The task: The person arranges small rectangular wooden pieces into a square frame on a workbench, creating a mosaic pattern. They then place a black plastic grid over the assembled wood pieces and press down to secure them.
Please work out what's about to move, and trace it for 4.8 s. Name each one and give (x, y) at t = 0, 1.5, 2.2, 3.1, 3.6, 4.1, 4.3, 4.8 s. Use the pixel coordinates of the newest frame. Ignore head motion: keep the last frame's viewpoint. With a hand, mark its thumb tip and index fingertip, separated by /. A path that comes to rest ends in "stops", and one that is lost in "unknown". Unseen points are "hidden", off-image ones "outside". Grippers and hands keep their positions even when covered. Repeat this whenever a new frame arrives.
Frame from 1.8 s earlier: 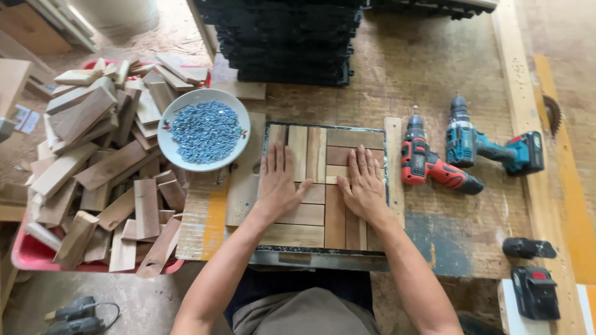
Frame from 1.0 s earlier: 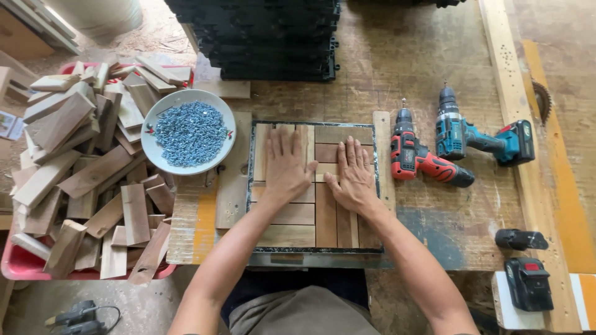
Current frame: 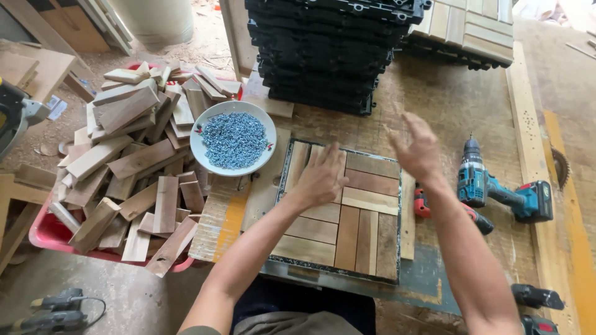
black plastic lattice grid: (340, 6) (336, 205) (337, 213) stops
left hand: (349, 181)/(343, 155) (277, 208)/(274, 198) (299, 145)/(293, 144) (293, 143)/(294, 151) (291, 148)/(294, 154) (291, 146)/(291, 149) (293, 147)/(292, 148) (294, 143)/(293, 142)
right hand: (388, 134)/(399, 112) (404, 153)/(403, 151) (393, 161)/(391, 159) (397, 161)/(395, 157) (391, 157)/(392, 159) (371, 156)/(389, 155) (371, 156)/(385, 154) (334, 149)/(338, 148)

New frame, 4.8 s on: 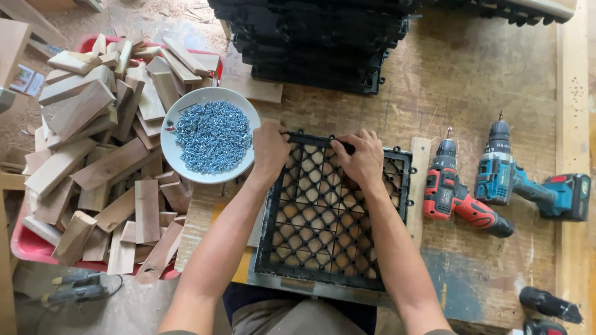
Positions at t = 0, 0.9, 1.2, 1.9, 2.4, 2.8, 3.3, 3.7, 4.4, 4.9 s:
left hand: (287, 136)/(285, 133) (282, 145)/(285, 140) (284, 142)/(295, 135) (297, 148)/(294, 140) (293, 150)/(291, 134) (290, 144)/(291, 134) (288, 141)/(292, 136) (284, 144)/(287, 136) stops
right hand: (333, 143)/(339, 141) (374, 149)/(385, 150) (372, 148)/(384, 148) (377, 156)/(389, 158) (332, 171)/(332, 141) (312, 185)/(319, 144) (317, 176)/(323, 145) (289, 137)/(291, 134) stops

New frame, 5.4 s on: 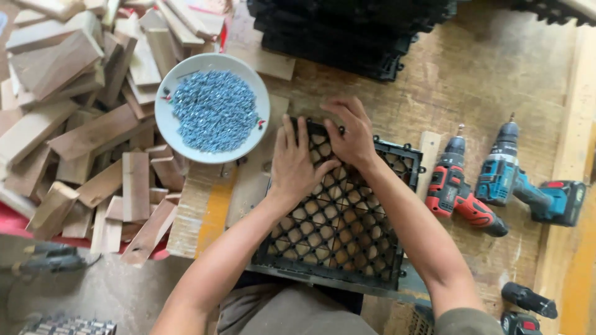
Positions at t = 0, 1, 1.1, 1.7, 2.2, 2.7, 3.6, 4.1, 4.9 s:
black plastic lattice grid: (339, 205) (344, 202) (343, 202) (343, 206) (346, 205) (344, 206) (341, 210) (340, 219) (339, 218)
left hand: (342, 164)/(301, 120) (355, 203)/(358, 147) (355, 201)/(358, 147) (350, 233)/(371, 173) (324, 246)/(340, 217) (323, 287)/(343, 225) (300, 220)/(317, 205) (304, 220)/(318, 206) (261, 271)/(266, 265)
right hand: (327, 115)/(321, 104) (395, 206)/(408, 181) (394, 208)/(408, 181) (360, 275)/(358, 232) (353, 281)/(353, 233) (346, 292)/(353, 233) (303, 275)/(307, 230) (304, 279)/(293, 257) (301, 275)/(304, 264)

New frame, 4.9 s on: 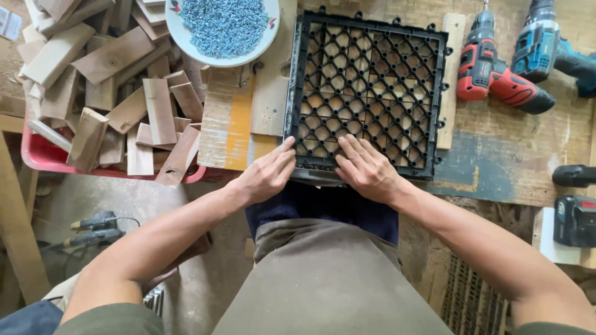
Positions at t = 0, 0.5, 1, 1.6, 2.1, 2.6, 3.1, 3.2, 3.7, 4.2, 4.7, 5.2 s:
left hand: (292, 162)/(297, 158) (335, 142)/(322, 99) (348, 114)/(334, 52) (366, 88)/(338, 21) (364, 91)/(338, 23) (366, 86)/(329, 15) (367, 93)/(351, 25) (377, 92)/(352, 26) (379, 98)/(354, 27) (378, 90)/(344, 17) (379, 89)/(346, 17) (386, 95)/(364, 30)
right hand: (333, 168)/(335, 155) (337, 165)/(344, 153) (379, 70)/(405, 26) (372, 74)/(400, 28) (374, 76)/(400, 28) (375, 79)/(400, 31) (377, 76)/(400, 32) (377, 75)/(400, 31) (376, 78)/(401, 33) (378, 68)/(408, 25) (376, 69)/(401, 26) (375, 72)/(399, 29)

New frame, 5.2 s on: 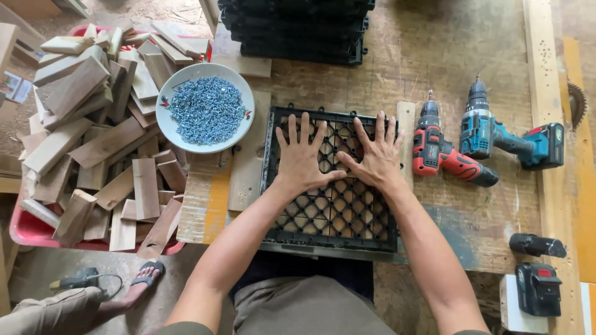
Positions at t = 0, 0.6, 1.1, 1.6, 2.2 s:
left hand: (346, 177)/(325, 122) (332, 169)/(308, 117) (330, 175)/(301, 116) (329, 174)/(302, 118) (320, 139)/(289, 98)
right hand: (336, 156)/(356, 120) (325, 154)/(330, 116) (371, 144)/(385, 117) (360, 151)/(385, 118) (356, 140)/(380, 110)

